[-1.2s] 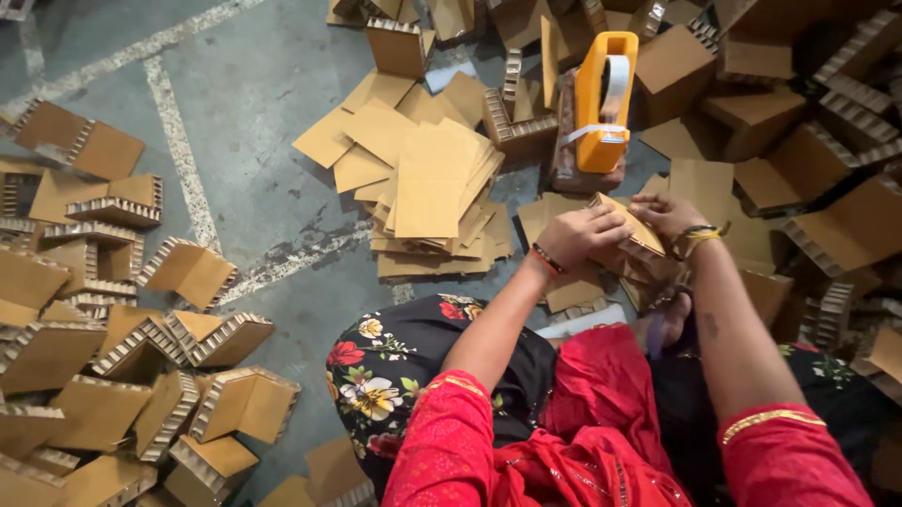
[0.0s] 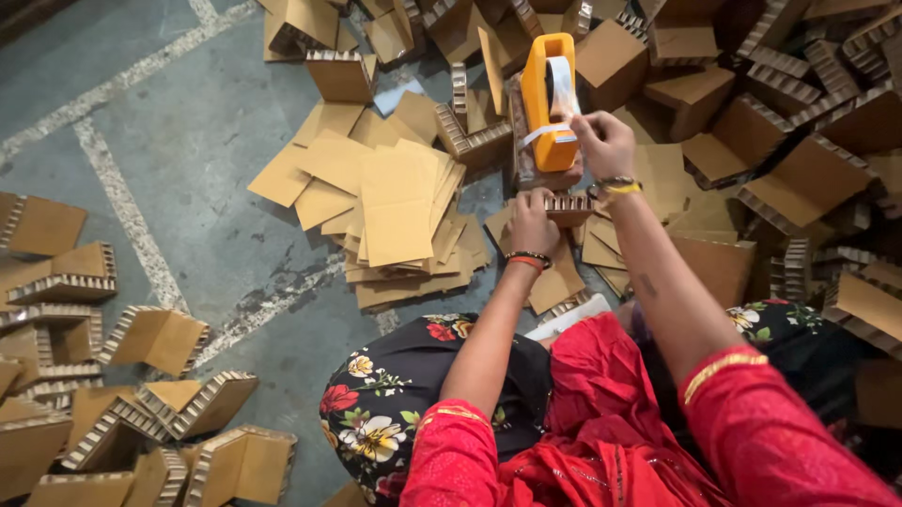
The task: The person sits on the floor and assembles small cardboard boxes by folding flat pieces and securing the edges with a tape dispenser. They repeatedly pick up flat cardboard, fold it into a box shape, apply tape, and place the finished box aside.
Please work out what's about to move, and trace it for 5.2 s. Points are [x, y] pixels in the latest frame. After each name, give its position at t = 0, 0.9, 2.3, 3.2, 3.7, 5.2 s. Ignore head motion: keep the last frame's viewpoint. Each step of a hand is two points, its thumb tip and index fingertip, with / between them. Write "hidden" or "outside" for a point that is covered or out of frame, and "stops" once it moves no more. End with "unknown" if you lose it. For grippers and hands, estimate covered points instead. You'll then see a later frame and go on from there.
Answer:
folded honeycomb cardboard piece: [610, 63] [610, 63] [603, 50] [568, 253] [549, 278] [552, 248]
left hand: [543, 218]/[548, 195] [542, 213]/[545, 187] [518, 251]/[495, 202] [508, 230]/[503, 205] [508, 229]/[504, 204] [512, 237]/[527, 209]
right hand: [575, 118]/[577, 127] [569, 161]/[571, 168] [586, 100]/[597, 54] [592, 240]/[594, 217] [553, 258]/[546, 249] [549, 243]/[540, 223]

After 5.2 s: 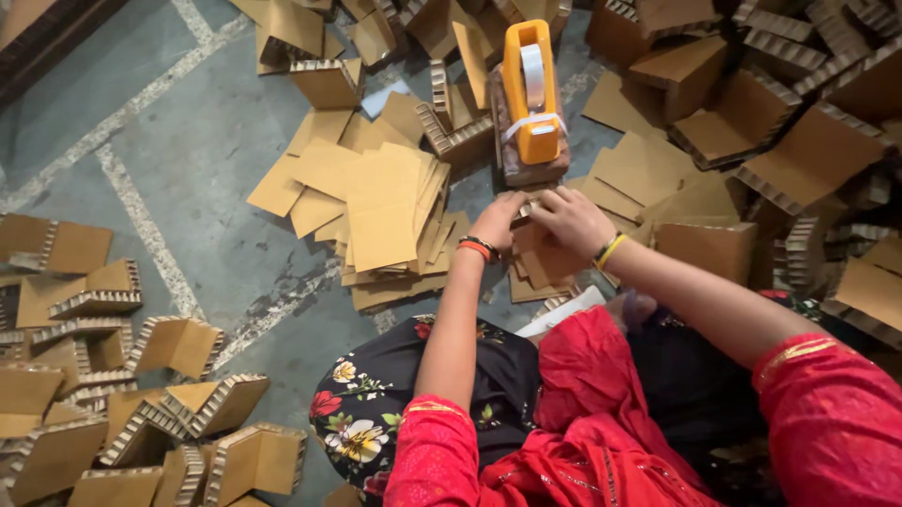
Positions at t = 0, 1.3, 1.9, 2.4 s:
folded honeycomb cardboard piece: [548, 239] [547, 226] [553, 218] [553, 219]
left hand: [512, 228]/[527, 199] [522, 209]/[539, 192] [524, 199]/[547, 178] [526, 202]/[548, 181]
right hand: [545, 234]/[534, 215] [548, 110]/[560, 114] [561, 207]/[581, 214] [552, 154]/[558, 153]

